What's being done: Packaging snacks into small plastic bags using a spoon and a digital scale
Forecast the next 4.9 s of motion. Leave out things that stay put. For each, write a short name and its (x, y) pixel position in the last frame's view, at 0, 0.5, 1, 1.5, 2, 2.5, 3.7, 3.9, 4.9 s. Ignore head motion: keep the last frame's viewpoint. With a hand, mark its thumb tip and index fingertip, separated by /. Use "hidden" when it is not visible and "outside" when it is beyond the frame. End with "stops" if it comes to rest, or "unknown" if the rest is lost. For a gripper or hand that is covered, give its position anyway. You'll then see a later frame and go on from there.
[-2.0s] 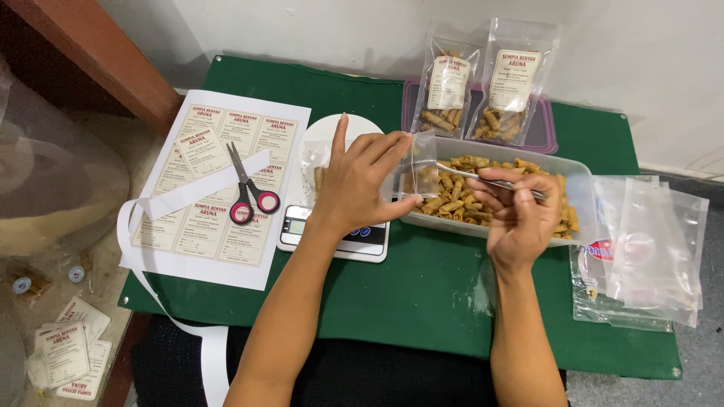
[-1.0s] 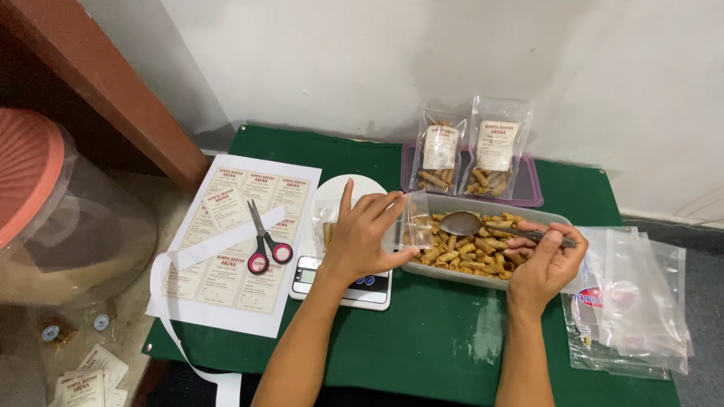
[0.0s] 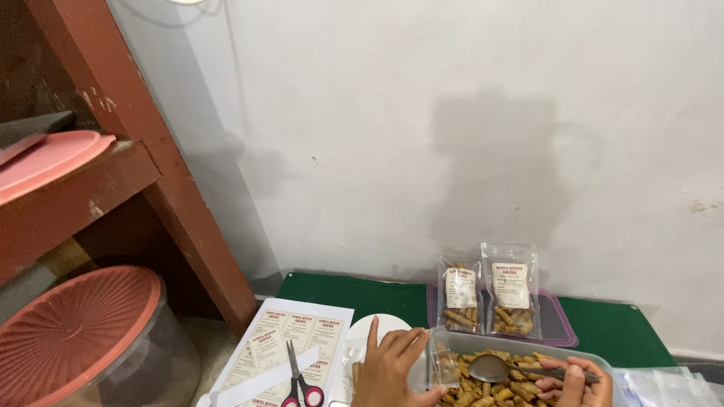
metal spoon: (529, 371) (574, 374) (547, 354) (555, 369) (528, 371) (543, 367) (536, 358) (542, 366) (529, 367)
mini fried spring roll: hidden hidden hidden (490, 376) (472, 376) (473, 355) hidden hidden hidden
right hand: (577, 362)/(571, 365) (629, 386)/(625, 382) (587, 353)/(583, 352) (607, 362)/(607, 353) (573, 358)/(571, 350) (596, 359)/(597, 359) (594, 372)/(596, 372) (588, 373)/(591, 370) (559, 362)/(554, 357)

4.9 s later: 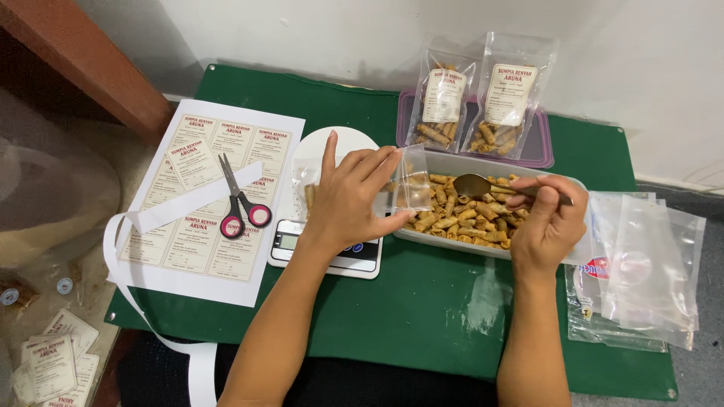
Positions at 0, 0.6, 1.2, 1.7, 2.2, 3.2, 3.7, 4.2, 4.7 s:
metal spoon: (511, 191) (522, 189) (525, 192) (513, 193) (505, 186) (459, 192) (471, 195) (518, 192) (520, 181)
spoonful of mini fried spring rolls: hidden (455, 190) (450, 185) (432, 191) hidden hidden hidden hidden hidden
right hand: (553, 187)/(544, 180) (576, 181)/(573, 175) (589, 185)/(589, 179) (579, 183)/(576, 179) (579, 202)/(569, 193) (504, 211)/(498, 207) (532, 214)/(516, 208) (576, 199)/(566, 193) (569, 181)/(562, 178)

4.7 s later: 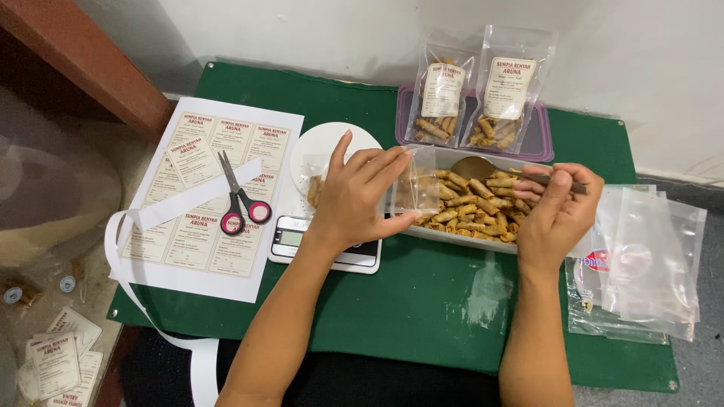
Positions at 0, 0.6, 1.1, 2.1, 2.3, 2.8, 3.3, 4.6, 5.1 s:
metal spoon: (518, 174) (529, 186) (519, 186) (535, 188) (498, 191) (485, 188) (470, 196) (500, 180) (498, 185)
mini fried spring roll: hidden hidden hidden (463, 181) (432, 194) hidden hidden hidden hidden
right hand: (566, 173)/(560, 171) (588, 175)/(580, 175) (565, 176)/(556, 174) (613, 182)/(605, 180) (567, 184)/(564, 179) (565, 198)/(552, 184) (532, 207)/(522, 200) (557, 177)/(555, 168) (550, 179)/(552, 169)

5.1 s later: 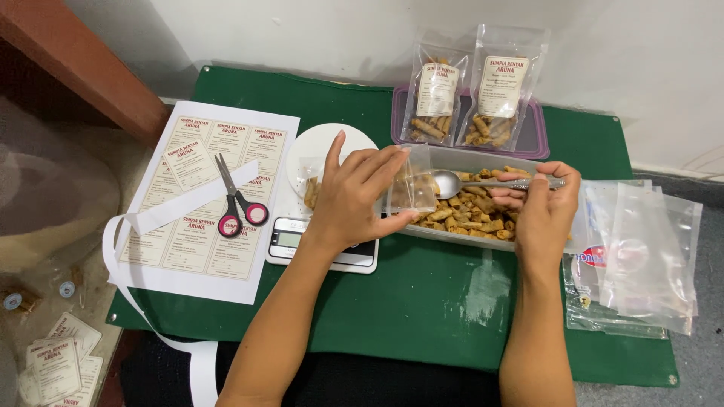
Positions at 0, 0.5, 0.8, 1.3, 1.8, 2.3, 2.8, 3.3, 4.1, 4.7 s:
metal spoon: (493, 183) (530, 180) (509, 183) (486, 186) (490, 188) (480, 183) (497, 189) (476, 185) (494, 190) (485, 186)
mini fried spring roll: hidden (458, 166) (436, 176) hidden hidden hidden hidden hidden hidden hidden
right hand: (545, 176)/(547, 165) (584, 184)/(595, 176) (566, 185)/(578, 179) (557, 194)/(566, 192) (546, 200)/(555, 195) (539, 199)/(544, 192) (569, 205)/(567, 200) (527, 201)/(529, 196) (564, 207)/(563, 201) (541, 204)/(541, 200)

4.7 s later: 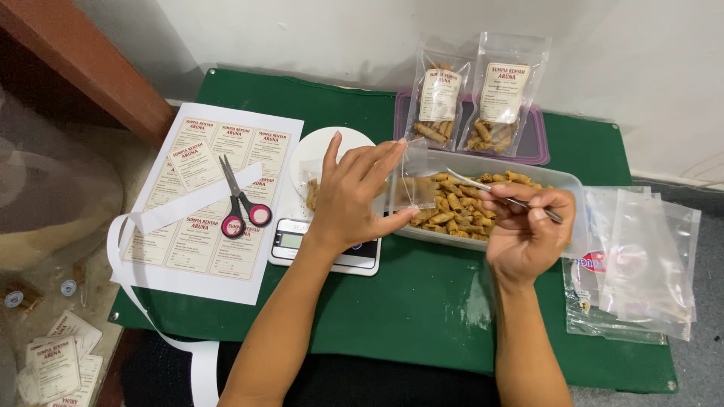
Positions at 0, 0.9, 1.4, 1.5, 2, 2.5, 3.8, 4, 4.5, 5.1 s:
metal spoon: (486, 190) (532, 184) (492, 191) (480, 191) (475, 191) (477, 192) (491, 183) (463, 188) (466, 187) (500, 185)
right hand: (542, 209)/(542, 204) (600, 181)/(600, 185) (546, 182)/(545, 174) (535, 180)/(533, 172) (526, 179)/(529, 173) (530, 180)/(533, 173) (548, 191)/(554, 189) (515, 196)/(522, 193) (514, 203)/(520, 197) (558, 196)/(558, 193)

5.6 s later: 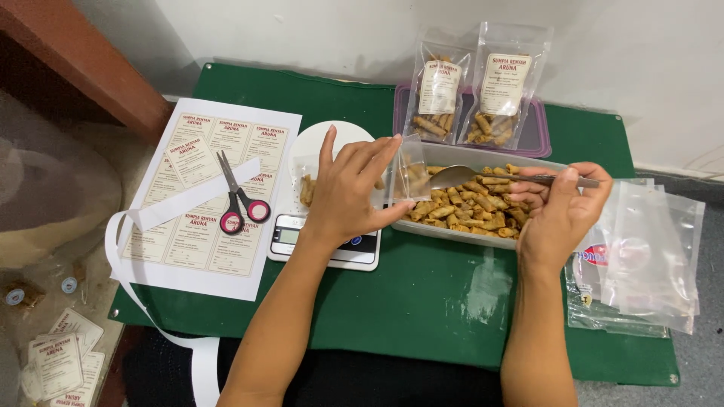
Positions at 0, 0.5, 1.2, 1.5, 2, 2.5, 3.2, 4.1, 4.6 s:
metal spoon: (511, 177) (487, 190) (508, 192) (543, 188) (480, 183) (500, 180) (476, 183) (517, 186) (503, 193)
mini fried spring roll: hidden hidden (436, 191) (466, 169) (406, 191) hidden hidden hidden hidden
right hand: (572, 167)/(573, 171) (540, 170)/(545, 164) (559, 174)/(566, 170) (605, 179)/(615, 177) (537, 177)/(542, 175) (566, 189)/(568, 186) (542, 184)/(542, 178) (573, 167)/(577, 171) (554, 166)/(553, 170)

